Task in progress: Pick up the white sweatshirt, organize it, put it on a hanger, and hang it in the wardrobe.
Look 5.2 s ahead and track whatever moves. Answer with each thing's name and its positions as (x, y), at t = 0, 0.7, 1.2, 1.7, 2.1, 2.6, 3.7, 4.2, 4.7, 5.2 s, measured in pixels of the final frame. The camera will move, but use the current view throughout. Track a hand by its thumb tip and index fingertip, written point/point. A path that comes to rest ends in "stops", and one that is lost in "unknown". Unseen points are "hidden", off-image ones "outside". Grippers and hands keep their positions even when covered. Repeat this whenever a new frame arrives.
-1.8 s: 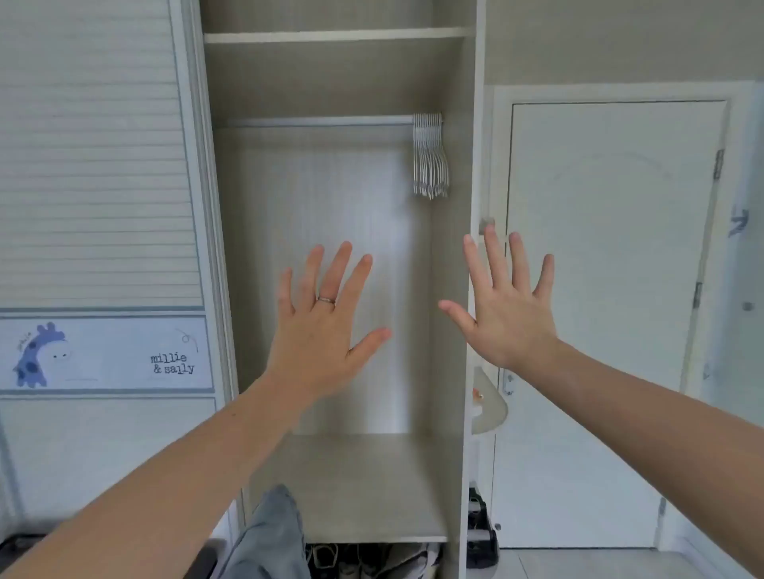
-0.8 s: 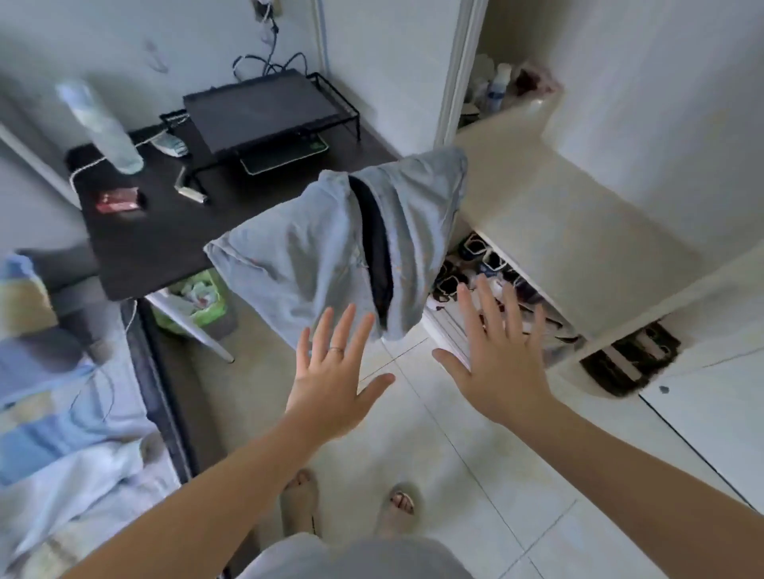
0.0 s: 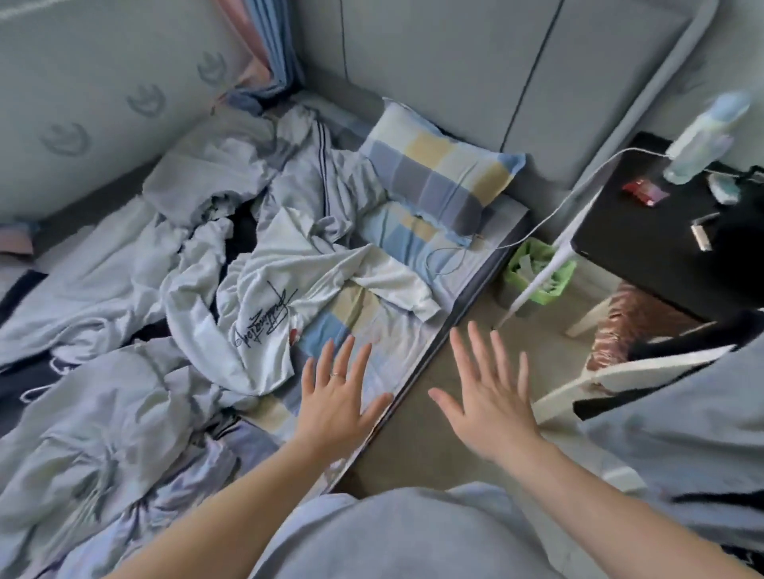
white sweatshirt with black script: (269, 298) (269, 298) (269, 298) (266, 296) (271, 303) (300, 326) (339, 191) (339, 216) (384, 210) (361, 206)
left hand: (387, 391)/(366, 339) (275, 335)/(249, 329) (256, 292)/(235, 284) (235, 270)/(231, 271) (247, 294)/(245, 290) (308, 366)/(310, 364) (277, 132)/(294, 151) (242, 131)/(263, 149) (370, 184)/(362, 175) (296, 113)/(300, 137)
right hand: (435, 384)/(461, 327) (314, 297)/(308, 263) (261, 279)/(251, 258) (248, 264)/(247, 257) (268, 274)/(263, 271) (328, 332)/(328, 332) (301, 146)/(291, 118) (369, 219)/(376, 215) (356, 161)/(363, 156) (387, 209)/(382, 207)

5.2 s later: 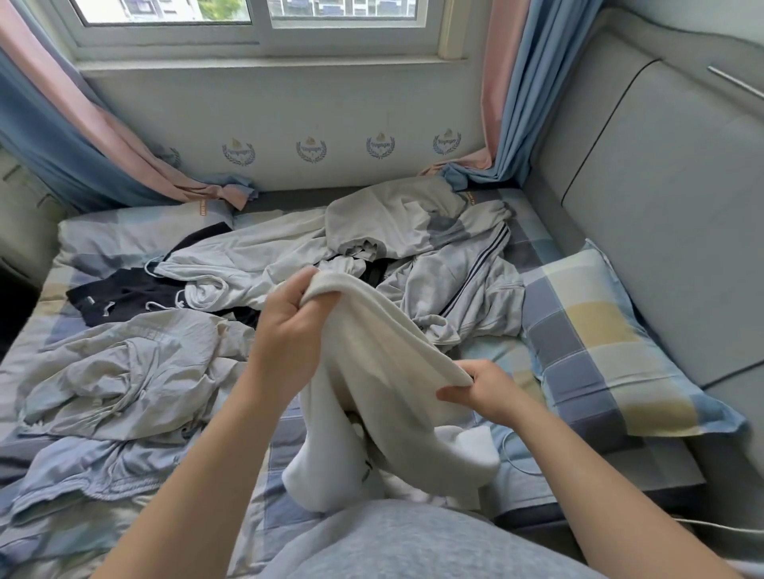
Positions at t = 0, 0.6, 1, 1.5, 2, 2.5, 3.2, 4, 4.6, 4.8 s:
white sweatshirt with black script: (382, 394) (417, 444) (388, 408) (372, 386) (443, 400) (431, 380) (314, 432) (369, 381) (363, 385) (370, 385)
left hand: (333, 286)/(334, 305) (436, 394)/(430, 363) (373, 304)/(400, 311) (316, 286)/(332, 290) (452, 409)/(437, 382) (362, 331)/(366, 361) (288, 264)/(312, 283) (317, 253)/(337, 258) (245, 269)/(261, 270) (261, 258)/(286, 273)
right hand: (437, 398)/(436, 389) (424, 349)/(422, 343) (441, 400)/(448, 394) (434, 343)/(448, 359) (454, 283)/(433, 285) (502, 279)/(496, 258) (341, 411)/(345, 383) (383, 359)/(381, 361) (413, 350)/(417, 360) (417, 355)/(428, 369)

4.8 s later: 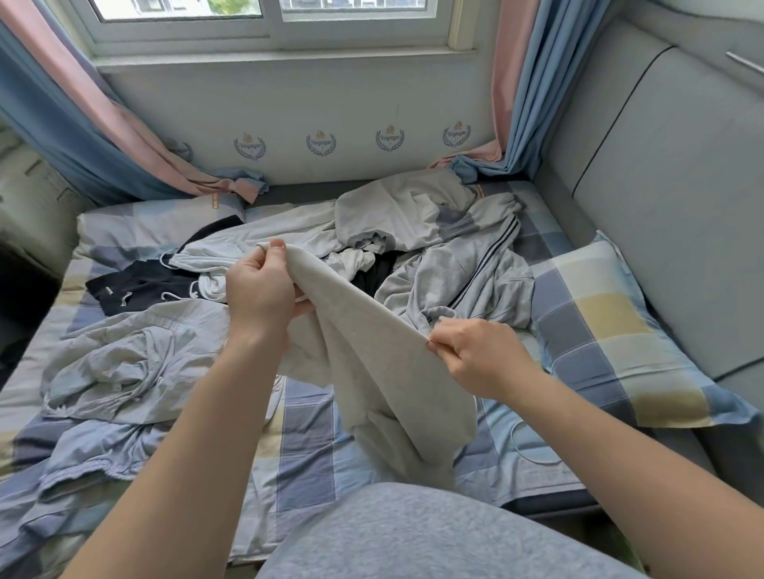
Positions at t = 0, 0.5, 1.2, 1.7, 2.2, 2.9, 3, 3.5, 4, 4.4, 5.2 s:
white sweatshirt with black script: (382, 364) (364, 389) (361, 373) (444, 395) (395, 377) (346, 414) (350, 408) (442, 368) (397, 389) (360, 377) (358, 367)
left hand: (278, 240)/(303, 255) (303, 250)/(317, 270) (303, 268)/(319, 277) (446, 359)/(414, 349) (351, 275)/(368, 289) (281, 276)/(293, 294) (290, 296)/(289, 320) (418, 333)/(406, 344) (393, 266)/(407, 285) (327, 249)/(346, 269) (264, 264)/(283, 268)
right hand: (428, 337)/(438, 351) (434, 337)/(453, 355) (411, 305)/(427, 330) (441, 239)/(434, 262) (442, 300)/(441, 294) (419, 353)/(424, 368) (425, 324)/(429, 341) (437, 215)/(443, 245) (458, 310)/(448, 265) (425, 339)/(430, 336) (445, 362)/(425, 357)

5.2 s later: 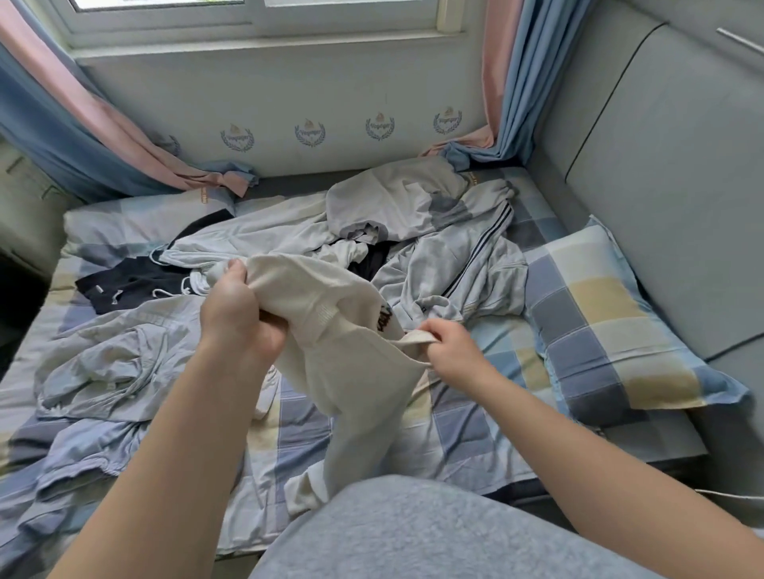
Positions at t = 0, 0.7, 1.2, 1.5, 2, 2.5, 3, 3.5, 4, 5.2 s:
white sweatshirt with black script: (346, 358) (449, 400) (444, 373) (408, 376) (385, 380) (336, 450) outside hidden hidden hidden
left hand: (246, 257)/(266, 260) (452, 358)/(448, 347) (346, 367)/(358, 360) (315, 306)/(335, 307) (288, 307)/(295, 304) (285, 351)/(285, 367) outside unknown
right hand: (435, 351)/(414, 347) (448, 290)/(434, 285) (502, 248)/(506, 242) (503, 289)/(512, 300) (501, 327)/(514, 342) (472, 486)/(474, 503) outside unknown

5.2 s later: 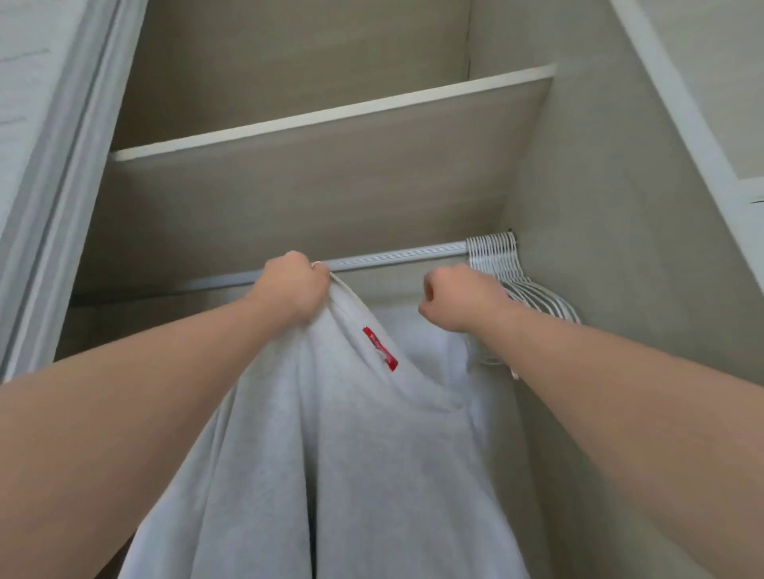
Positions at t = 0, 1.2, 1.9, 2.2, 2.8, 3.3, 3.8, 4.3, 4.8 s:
white sweatshirt with black script: (334, 454) (235, 457) outside hidden hidden hidden hidden hidden hidden
white wire hanger: hidden (428, 277) (581, 339) hidden hidden hidden hidden hidden hidden
left hand: (313, 258)/(305, 284) (266, 216)/(254, 248) outside/(114, 6) unknown
right hand: (429, 301)/(432, 298) (456, 250)/(452, 260) (560, 104)/(556, 112) unknown

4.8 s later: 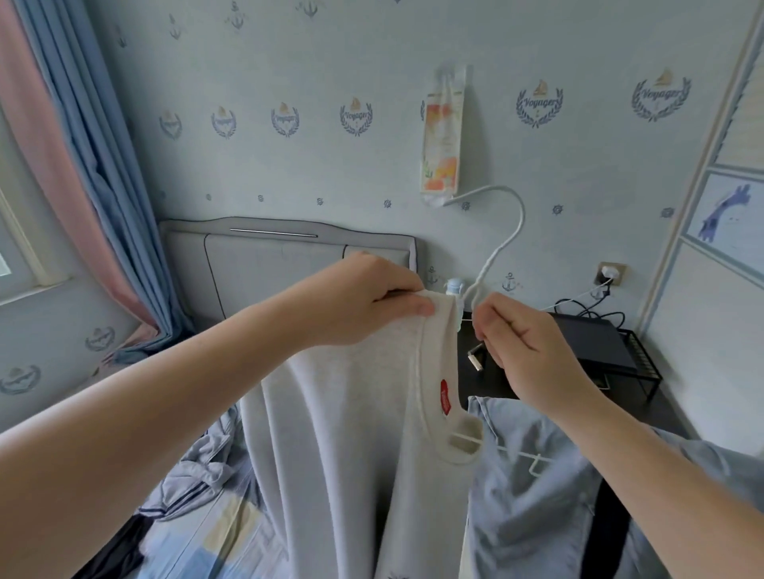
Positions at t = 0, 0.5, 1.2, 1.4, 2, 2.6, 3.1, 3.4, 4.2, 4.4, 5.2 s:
white sweatshirt with black script: (364, 448) (358, 468) (377, 515) (372, 525) (382, 544) (480, 543) (490, 534) (476, 525) (465, 571) (469, 569) (463, 541)
white wire hanger: (442, 352) (430, 353) (436, 372) (421, 395) (418, 439) (525, 429) (535, 426) (532, 419) (509, 453) (511, 455) (484, 439)
left hand: (427, 300)/(385, 309) (420, 310)/(386, 324) (416, 335)/(398, 354) (396, 359)/(379, 381) (391, 425)/(361, 450) (403, 413)/(406, 421) (412, 420)/(412, 426) (380, 453)/(373, 451) (380, 425)/(375, 447) (376, 430)/(381, 439) (360, 419)/(375, 418)
right hand: (477, 312)/(486, 342) (503, 354)/(496, 341) (440, 458)/(448, 467) (464, 493)/(471, 513) (504, 422)/(503, 438) (506, 388)/(507, 401) (517, 382)/(514, 401) (530, 372)/(517, 388) (498, 413)/(483, 419) (497, 417)/(481, 425) (508, 458)/(499, 439)

